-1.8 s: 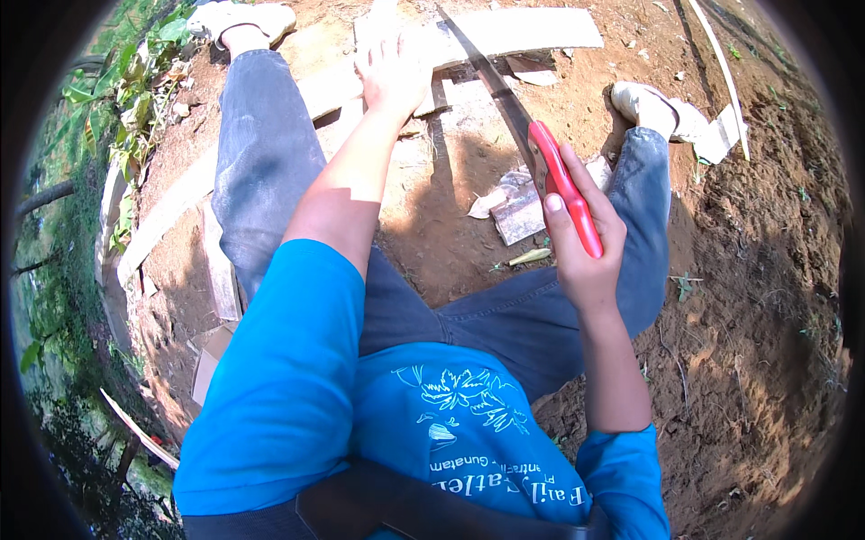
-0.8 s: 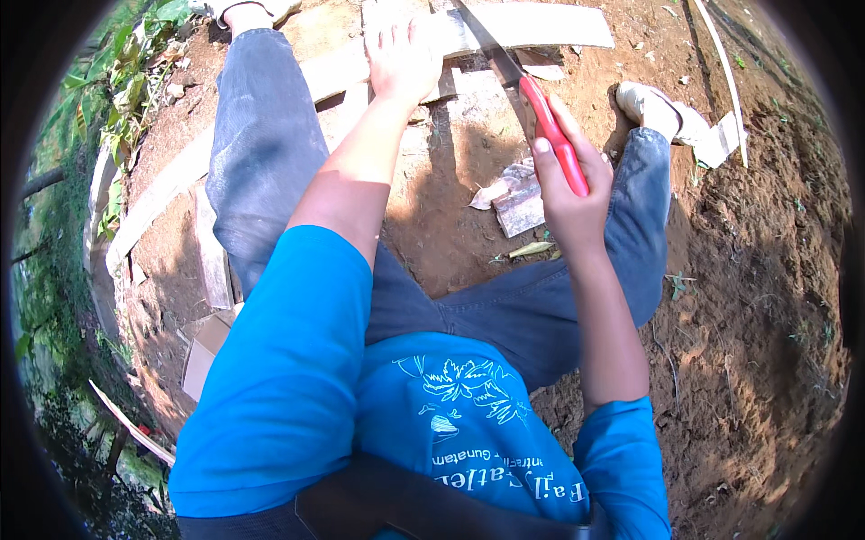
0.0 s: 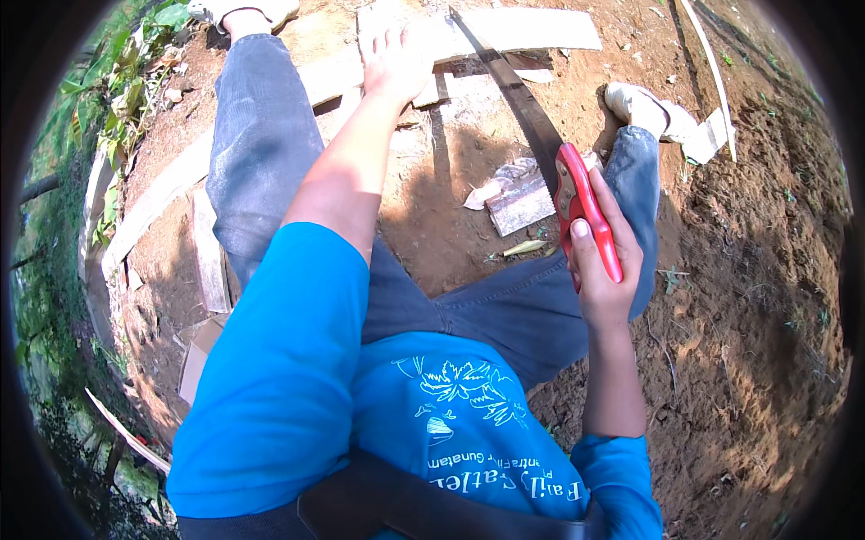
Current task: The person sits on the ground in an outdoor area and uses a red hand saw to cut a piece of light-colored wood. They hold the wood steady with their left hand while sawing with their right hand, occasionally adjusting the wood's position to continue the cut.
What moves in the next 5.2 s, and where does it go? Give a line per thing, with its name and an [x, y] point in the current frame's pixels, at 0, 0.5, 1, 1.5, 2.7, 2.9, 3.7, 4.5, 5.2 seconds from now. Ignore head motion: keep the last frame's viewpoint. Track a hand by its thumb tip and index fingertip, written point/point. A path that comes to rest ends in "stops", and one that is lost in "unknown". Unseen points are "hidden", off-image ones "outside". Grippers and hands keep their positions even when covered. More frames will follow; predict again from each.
red-handled hand saw: [558, 155] [496, 80] [540, 104] [503, 93] [504, 86] [519, 92] [497, 37] [476, 47] [505, 116]
left hand: [428, 47]/[407, 20] [431, 46]/[414, 20] [430, 49]/[409, 22] [434, 45]/[416, 20] [432, 55]/[411, 26] [427, 50]/[408, 23] [431, 32]/[402, 10] stops
right hand: [568, 208]/[582, 165] [500, 135]/[514, 99] [560, 160]/[568, 122] [502, 148]/[522, 112] [516, 141]/[525, 107] [526, 151]/[540, 115] [505, 74]/[512, 57] [480, 88]/[496, 60] [504, 167]/[522, 137]

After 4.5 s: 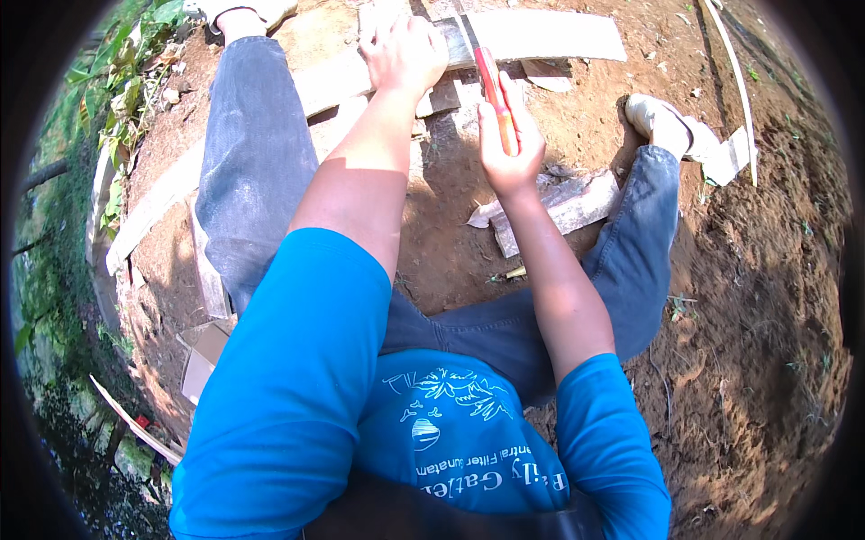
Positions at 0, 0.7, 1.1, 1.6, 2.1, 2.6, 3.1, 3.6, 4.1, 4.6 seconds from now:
red-handled hand saw: [482, 57] [512, 135] [488, 67] [502, 118] [484, 78] [494, 71] [507, 157] [500, 64] [494, 60] [486, 62]
right hand: [486, 104]/[505, 72] [508, 193]/[530, 159] [495, 120]/[515, 84] [497, 175]/[518, 141] [483, 136]/[508, 99] [504, 119]/[496, 100] [513, 195]/[520, 170] [507, 93]/[511, 69] [500, 86]/[505, 64] [490, 91]/[494, 66]

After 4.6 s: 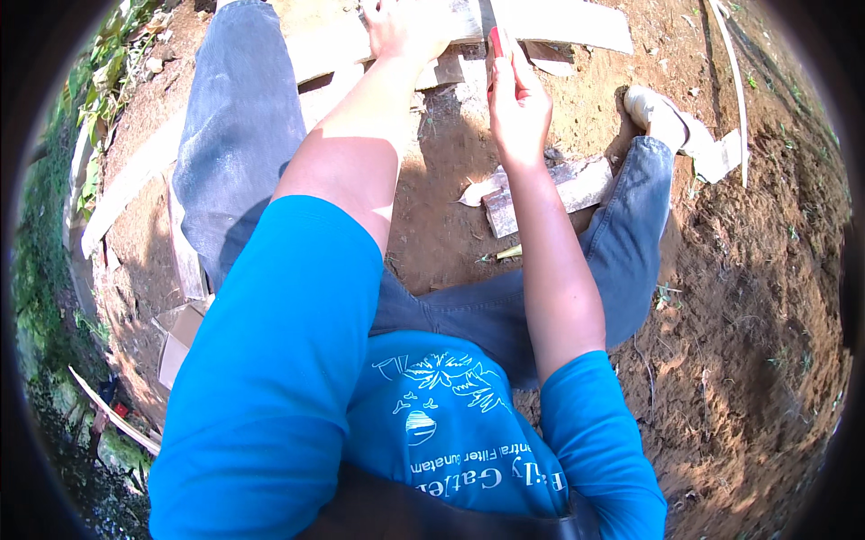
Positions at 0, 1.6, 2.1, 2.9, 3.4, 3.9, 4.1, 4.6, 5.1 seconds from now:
red-handled hand saw: [495, 38] [551, 144] [510, 51] [508, 83] [516, 97] [502, 94] [516, 108] [508, 95] [554, 144]
long wide light-colored wooden plank: [333, 47] [327, 48] [315, 45] [315, 45] [315, 45] [321, 49] stops
left hand: [450, 5]/outside outside unknown
right hand: [497, 67]/[502, 43] [569, 212]/[573, 177] [518, 84]/[522, 60] [511, 123]/[524, 94] [522, 133]/[529, 105] [501, 165]/[519, 124] [523, 173]/[535, 139] [512, 161]/[522, 129] [572, 208]/[579, 169]

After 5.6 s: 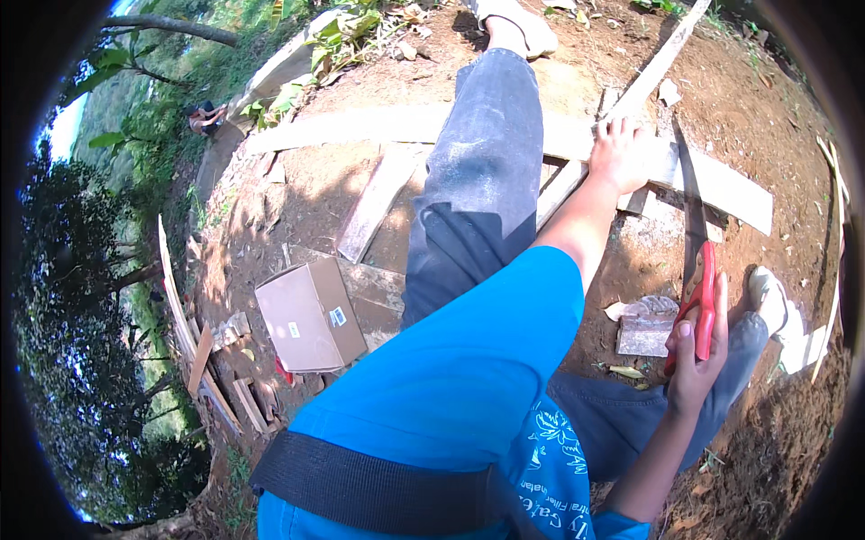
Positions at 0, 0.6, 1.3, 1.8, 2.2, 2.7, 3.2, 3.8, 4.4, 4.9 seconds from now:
red-handled hand saw: [701, 246] [675, 296] [670, 247] [668, 254] [671, 260] [677, 241] [685, 221] [679, 245] [747, 233] [702, 201]
long wide light-colored wooden plank: [566, 138] [563, 137] [563, 137] [563, 137] [563, 137] [563, 137] [563, 137] [563, 137] [545, 132] [557, 136]
left hand: [640, 156]/[637, 128] [689, 300]/[687, 299] outside outside outside outside outside unknown
right hand: [690, 315]/[722, 277] [649, 321]/[680, 296] [642, 307]/[677, 280] [631, 306]/[671, 280] [627, 303]/[667, 274] [649, 297]/[685, 269] [670, 275]/[696, 251] [656, 294]/[683, 269] [720, 305]/[744, 276] [690, 247]/[706, 227]

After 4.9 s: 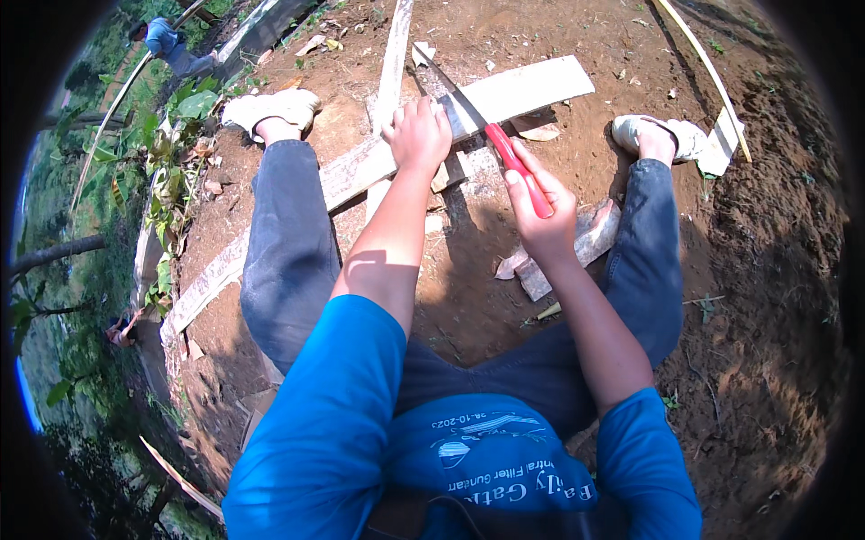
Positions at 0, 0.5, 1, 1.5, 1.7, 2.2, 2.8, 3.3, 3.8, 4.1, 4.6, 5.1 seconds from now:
red-handled hand saw: [489, 130] [506, 172] [499, 139] [502, 178] [540, 224] [481, 133] [541, 198] [476, 136] [539, 195] [477, 126] [489, 151] [493, 160]
right hand: [507, 178]/[513, 146] [528, 233]/[538, 196] [530, 172]/[530, 146] [520, 240]/[531, 203] [562, 289]/[572, 245] [506, 172]/[506, 145] [565, 252]/[570, 215] [493, 179]/[496, 151] [568, 253]/[570, 214] [487, 128]/[486, 105] [509, 201]/[510, 166] [522, 219]/[526, 181]

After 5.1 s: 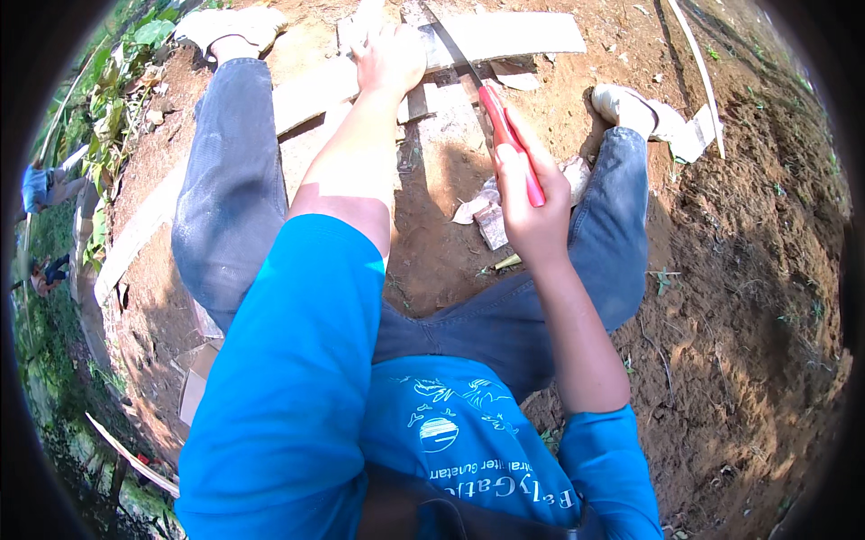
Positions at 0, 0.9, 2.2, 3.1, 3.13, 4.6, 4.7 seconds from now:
red-handled hand saw: [485, 92] [477, 81] [510, 108] [509, 73] [497, 66] [478, 109] [490, 96]
left hand: [419, 45]/[406, 30] [410, 35]/[399, 30] [411, 44]/[405, 29] [421, 42]/[410, 27] [422, 42]/[410, 28] [408, 29]/[398, 28] [407, 30]/[396, 28]
right hand: [508, 157]/[516, 120] [485, 132]/[494, 101] [534, 190]/[547, 146] [527, 127]/[534, 98] [512, 118]/[520, 91] [480, 168]/[493, 131] [495, 164]/[509, 123]

